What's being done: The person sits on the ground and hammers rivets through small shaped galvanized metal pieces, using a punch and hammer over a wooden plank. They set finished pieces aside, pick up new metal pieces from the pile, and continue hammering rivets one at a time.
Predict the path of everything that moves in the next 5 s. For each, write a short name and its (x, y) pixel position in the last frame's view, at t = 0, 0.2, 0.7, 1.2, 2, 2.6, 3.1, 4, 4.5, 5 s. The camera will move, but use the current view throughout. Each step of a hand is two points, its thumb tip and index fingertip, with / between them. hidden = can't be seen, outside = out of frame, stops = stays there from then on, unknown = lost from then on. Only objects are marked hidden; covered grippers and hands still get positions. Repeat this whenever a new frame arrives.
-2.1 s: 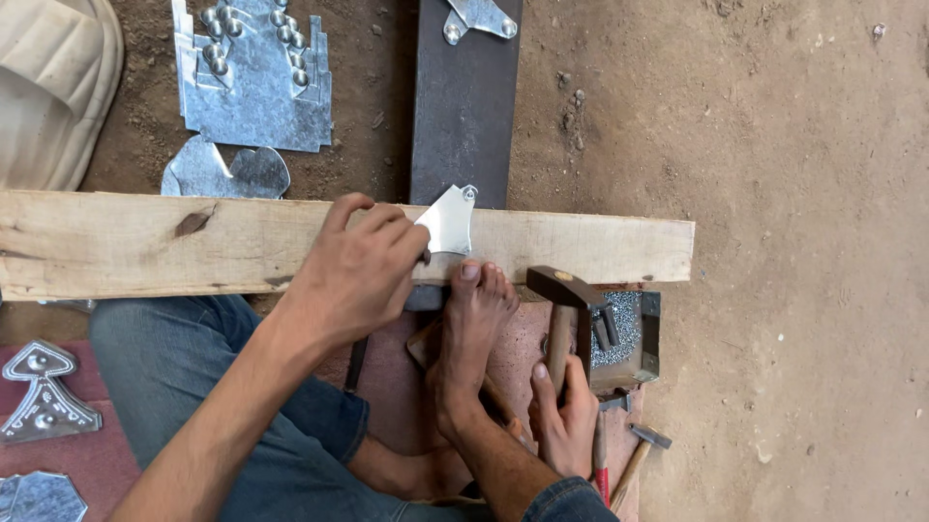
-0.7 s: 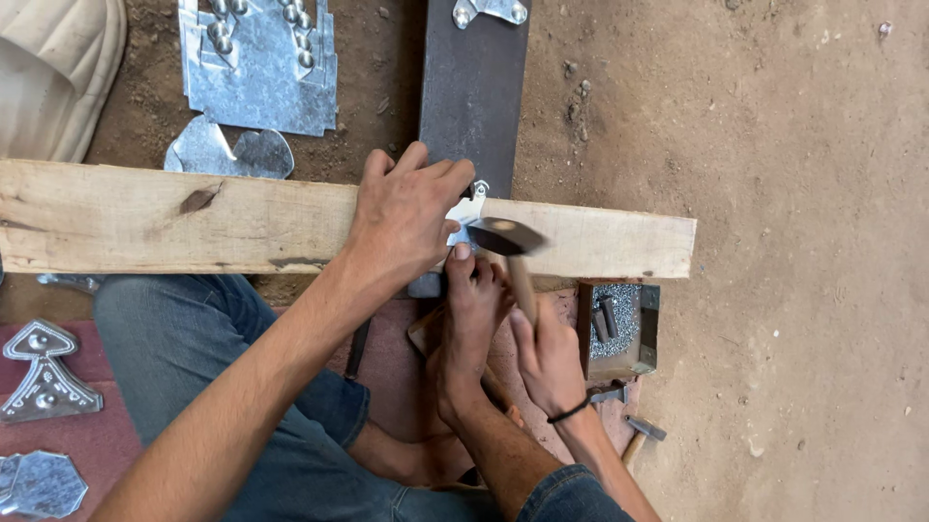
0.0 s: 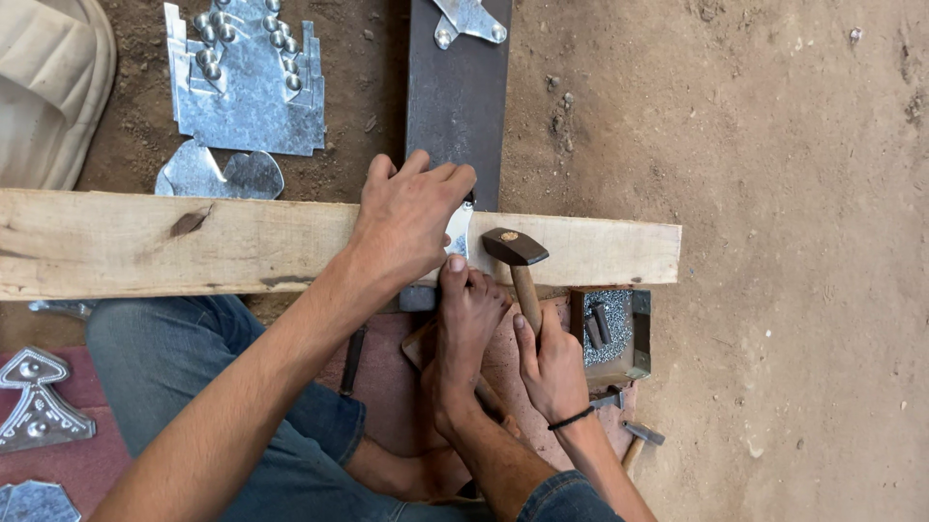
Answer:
large hammer with wooden handle: (524, 287) (524, 271) (509, 320) (542, 363) (613, 280) (887, 251) (707, 248) (753, 277) (857, 307) (864, 321)
steel punch: (470, 197) (472, 184) (446, 239) (516, 301) (588, 204) (611, 195) (632, 202) (689, 228) (703, 255) (696, 271)
small triangular galvanized metal piece: (459, 229) (459, 222) (615, 270) stops
left hand: (442, 243)/(455, 196) (433, 240)/(456, 190) (443, 288)/(435, 244) (507, 318)/(523, 301) (580, 215)/(598, 197) (598, 202)/(618, 187) (632, 206)/(647, 198) (679, 238)/(697, 227) (692, 264)/(709, 253) (686, 278)/(701, 267)
right hand: (523, 318)/(533, 325) (518, 319)/(523, 315) (506, 367)/(513, 372) (534, 403)/(544, 403) (610, 321)/(607, 329) (791, 289)/(750, 289) (730, 284)/(708, 304) (770, 317)/(750, 334) (803, 342)/(776, 352) (817, 358)/(791, 367)

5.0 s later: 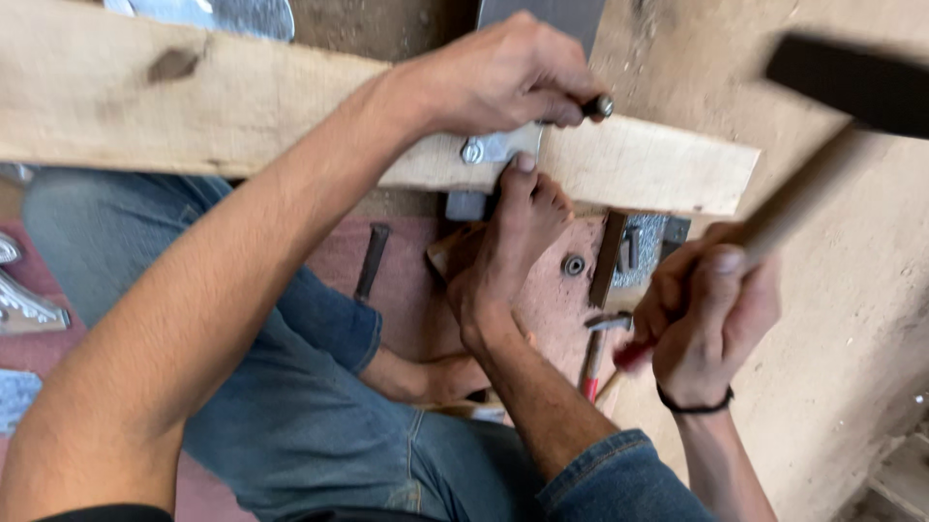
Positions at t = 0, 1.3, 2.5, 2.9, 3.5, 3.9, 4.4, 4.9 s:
large hammer with wooden handle: (801, 186) (673, 172) (686, 168) (685, 176) (620, 153) (701, 120) (631, 130) (742, 123)
steel punch: (591, 109) (586, 100) (588, 86) (566, 95) (536, 68) (547, 50) (537, 41) (539, 42)
left hand: (575, 118)/(600, 102) (569, 114)/(595, 95) (581, 101)/(604, 80) (548, 104)/(574, 84) (522, 80)/(546, 61) (527, 62)/(543, 48) (524, 56)/(545, 39) (521, 57)/(536, 40)
right hand: (717, 240)/(681, 255) (664, 234)/(637, 258) (663, 231)/(642, 247) (657, 242)/(631, 257) (635, 224)/(607, 255) (661, 195)/(629, 216) (644, 202)/(613, 229) (652, 194)/(627, 220)

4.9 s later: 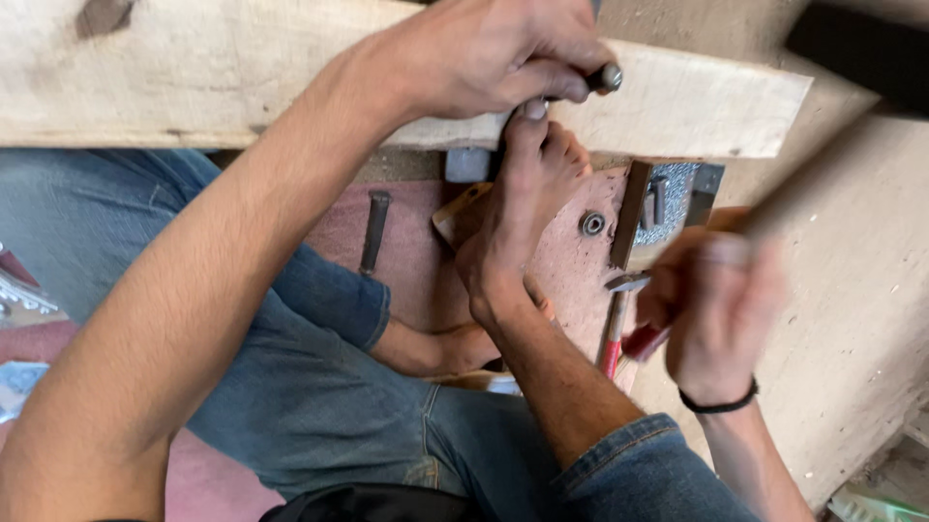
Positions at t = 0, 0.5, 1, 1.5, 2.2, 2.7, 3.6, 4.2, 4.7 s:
large hammer with wooden handle: (810, 171) (705, 200) (624, 208) (839, 287) outside (860, 162) outside outside (928, 198)
steel punch: (598, 80) (599, 22) (549, 68) (569, 59) (710, 58) (728, 79) (740, 95) (760, 106) (755, 106)
left hand: (579, 95)/(594, 76) (584, 54)/(616, 28) (535, 84)/(562, 63) (554, 70)/(584, 45) (700, 72)/(707, 61) (706, 95)/(717, 79) (723, 109)/(726, 96) (750, 114)/(761, 103) (738, 122)/(752, 108)
right hand: (712, 237)/(684, 255) (670, 265)/(640, 270) (601, 274)/(586, 288) (788, 302)/(736, 275) (891, 230)/(821, 233) (833, 239)/(789, 242) (879, 250)/(830, 252) (886, 254)/(834, 262) (780, 150)/(732, 194)

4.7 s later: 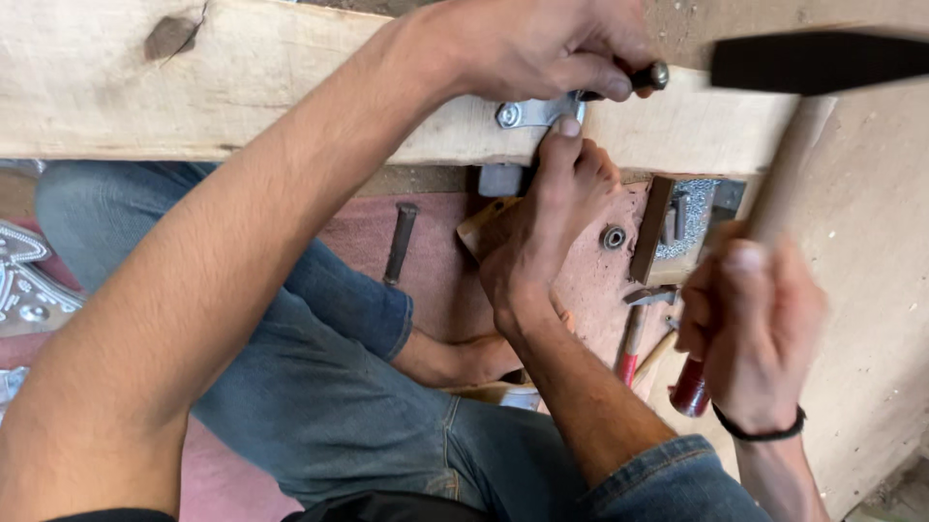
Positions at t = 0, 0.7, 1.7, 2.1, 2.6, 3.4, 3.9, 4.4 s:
large hammer with wooden handle: (784, 171) (813, 246) (685, 212) (565, 292) (560, 287) (615, 308) (535, 209) (561, 173)
steel punch: (642, 80) (632, 91) (580, 122) (428, 117) (411, 3) outside outside outside
small triangular galvanized metal piece: (544, 110) (544, 110) (544, 110) (489, 99) (490, 78) (483, 113) (473, 103) (481, 110)
left hand: (621, 97)/(643, 84) (616, 110)/(629, 99) (569, 137)/(590, 122) (469, 141)/(433, 91) (452, 48)/outside (465, 24)/(416, 24) (458, 20)/outside (450, 20)/outside
right hand: (624, 117)/(595, 172) (559, 151)/(545, 181) (524, 158)/(507, 209) (489, 167)/(496, 159) (474, 178)/(484, 159) (462, 173)/(473, 146) (507, 244)/(527, 234) (540, 219)/(542, 229)

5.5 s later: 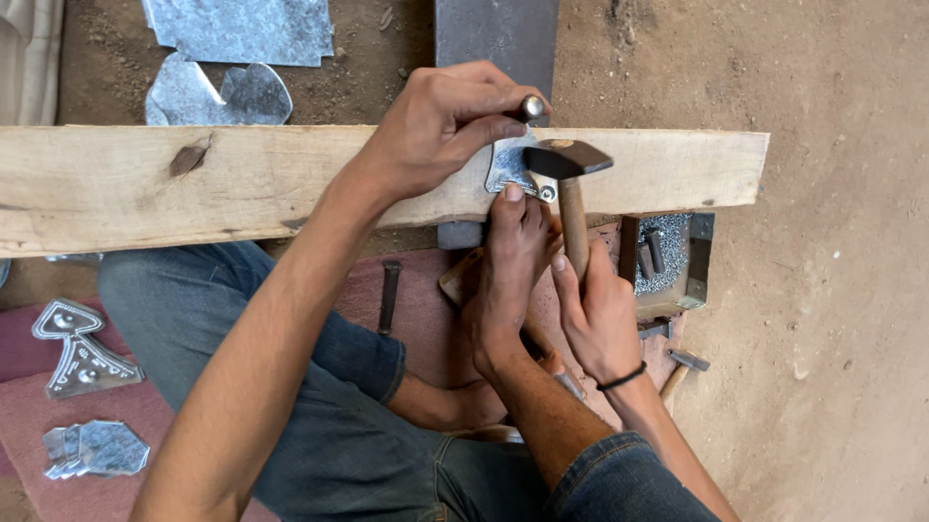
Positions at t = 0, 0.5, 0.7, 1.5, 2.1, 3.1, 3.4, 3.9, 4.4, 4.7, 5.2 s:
large hammer with wooden handle: (572, 215) (626, 206) (848, 283) (759, 143) (748, 135) (631, 142) (633, 141) (636, 143) (716, 150) (718, 144) (660, 132)
steel punch: (527, 112) (527, 100) (528, 100) (531, 93) (534, 89) (532, 83) (530, 84) stops
left hand: (520, 128)/(542, 98) (513, 116)/(536, 83) (512, 113)/(535, 82) (522, 105)/(538, 71) (520, 107)/(536, 71) (518, 107)/(534, 82) (516, 110)/(533, 82) (510, 108)/(528, 81) (513, 106)/(527, 77) (510, 105)/(527, 76) (508, 109)/(520, 87)
right hand: (562, 256)/(568, 252) (622, 275)/(605, 287) (804, 298)/(732, 289) (682, 204)/(650, 221) (679, 208)/(647, 235) (632, 214)/(622, 234) (626, 213)/(618, 230) (630, 209)/(617, 223) (661, 194)/(638, 212) (657, 197)/(632, 222) (645, 208)/(626, 227)

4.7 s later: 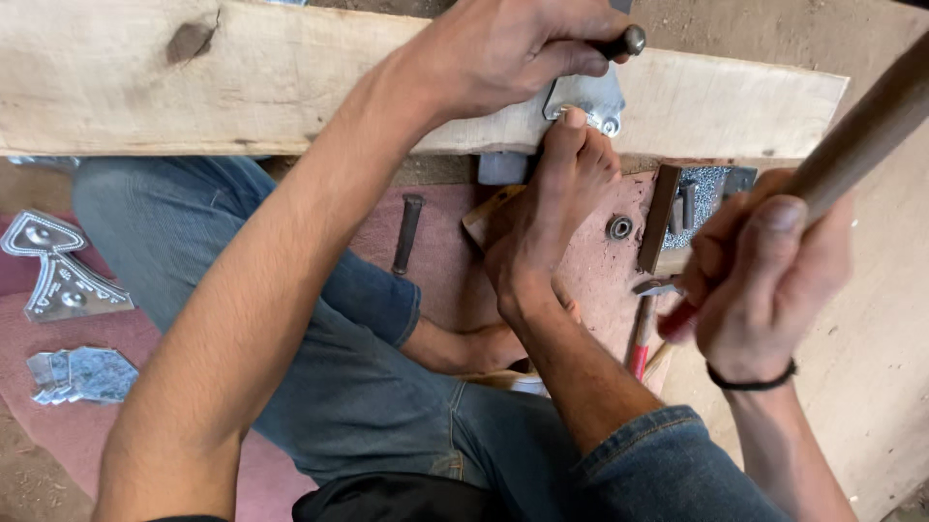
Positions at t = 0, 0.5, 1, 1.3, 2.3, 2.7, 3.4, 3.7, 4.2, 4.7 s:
large hammer with wooden handle: (856, 145) (775, 118) (712, 129) (714, 123) (691, 182) (838, 298) (803, 211) (790, 208) (798, 200) (695, 194)
steel punch: (620, 45) (617, 42) (613, 38) (610, 41) (595, 75) (598, 81) (595, 94) (593, 98) (593, 100) (589, 105)
left hand: (596, 63)/(623, 30) (593, 68)/(611, 42) (589, 66)/(613, 37) (585, 64)/(611, 35) (573, 89)/(597, 65) (574, 96)/(600, 71) (573, 107)/(602, 84) (570, 113)/(600, 90) (569, 115)/(594, 96) (567, 118)/(589, 98)
right hand: (770, 196)/(724, 216) (743, 202)/(708, 217) (715, 200)/(686, 224) (706, 197)/(679, 226) (672, 254)/(650, 267) (791, 278)/(719, 273) (727, 260)/(684, 267) (718, 259)/(678, 264) (737, 267)/(696, 264) (681, 259)/(659, 270)

